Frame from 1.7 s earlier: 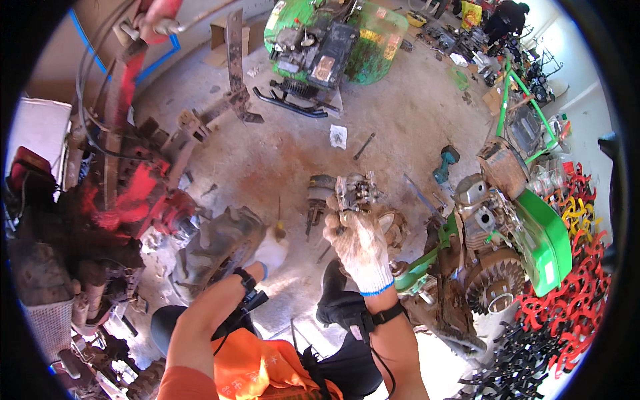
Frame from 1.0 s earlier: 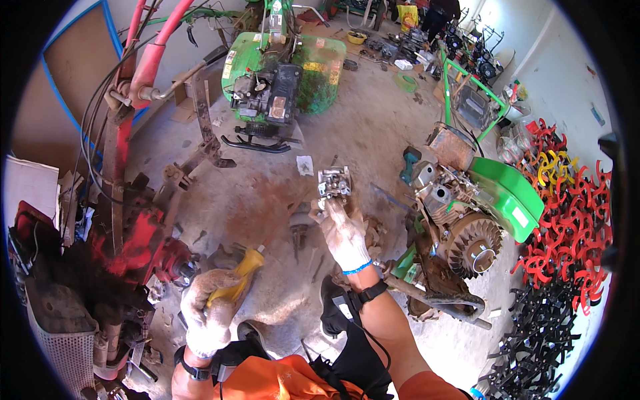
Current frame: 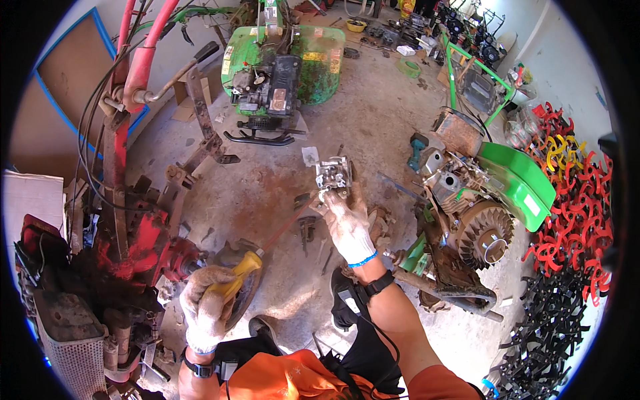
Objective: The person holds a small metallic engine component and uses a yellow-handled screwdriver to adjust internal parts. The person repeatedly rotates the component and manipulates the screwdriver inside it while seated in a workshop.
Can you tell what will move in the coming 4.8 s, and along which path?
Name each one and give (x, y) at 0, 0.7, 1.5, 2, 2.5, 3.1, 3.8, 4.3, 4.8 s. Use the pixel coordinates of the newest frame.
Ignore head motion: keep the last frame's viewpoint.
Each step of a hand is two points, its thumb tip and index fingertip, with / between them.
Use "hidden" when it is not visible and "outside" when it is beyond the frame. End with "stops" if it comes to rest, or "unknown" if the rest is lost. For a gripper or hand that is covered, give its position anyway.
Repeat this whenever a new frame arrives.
yellow-handled screwdriver: (250, 263) (237, 259) (258, 259) (250, 250) (254, 250) (242, 247) (274, 269) (274, 261) (266, 271)
left hand: (214, 294)/(223, 278) (210, 277)/(195, 255) (247, 292)/(230, 274) (235, 275)/(207, 249) (247, 280)/(235, 259) (226, 271)/(229, 244) (263, 297)/(270, 269) (263, 294)/(266, 266) (265, 290)/(254, 262)
right hand: (327, 193)/(346, 163) (318, 204)/(340, 163) (329, 199)/(352, 163) (329, 199)/(352, 162) (332, 198)/(356, 163) (327, 202)/(350, 164) (329, 197)/(358, 159) (329, 200)/(352, 160) (330, 196)/(359, 158)

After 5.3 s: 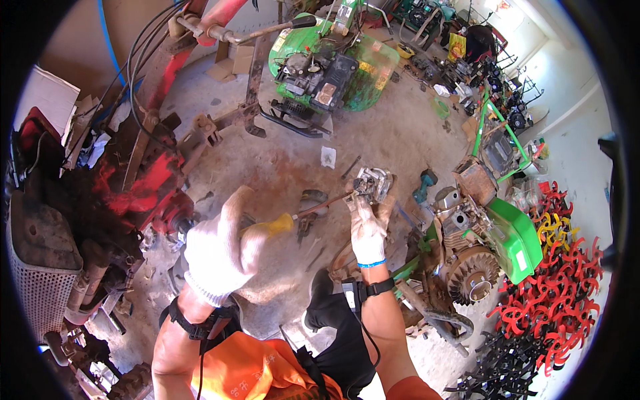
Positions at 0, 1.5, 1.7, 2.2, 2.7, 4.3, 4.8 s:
small metal carburetor: (372, 185) (360, 186) (359, 185) (354, 186) stops
yellow-handled screwdriver: (282, 223) (282, 209) (286, 213) (284, 208) (280, 212) stops
left hand: (263, 231)/(244, 192) (249, 226)/(241, 187) (264, 229)/(248, 189) (255, 231)/(246, 201) stops
right hand: (358, 200)/(393, 175) (360, 207)/(354, 192) (358, 207)/(358, 186) (356, 204)/(365, 182) (350, 206)/(361, 182) (355, 203)/(351, 189) (353, 204)/(350, 188)

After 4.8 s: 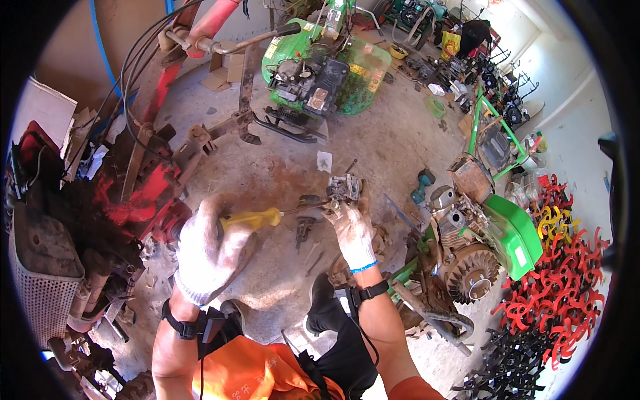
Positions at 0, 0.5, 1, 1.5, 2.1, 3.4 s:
yellow-handled screwdriver: (269, 217) (268, 218) (267, 213) (271, 215) (272, 215) (287, 235)
left hand: (247, 234)/(235, 202) (249, 234)/(231, 198) (245, 230)/(222, 187) (248, 236)/(238, 198) (248, 237)/(234, 208) (266, 268)/(267, 249)
right hand: (348, 207)/(344, 192) (343, 207)/(359, 183) (337, 209)/(356, 183) (336, 207)/(356, 181) (338, 208)/(355, 186) (346, 209)/(351, 187)

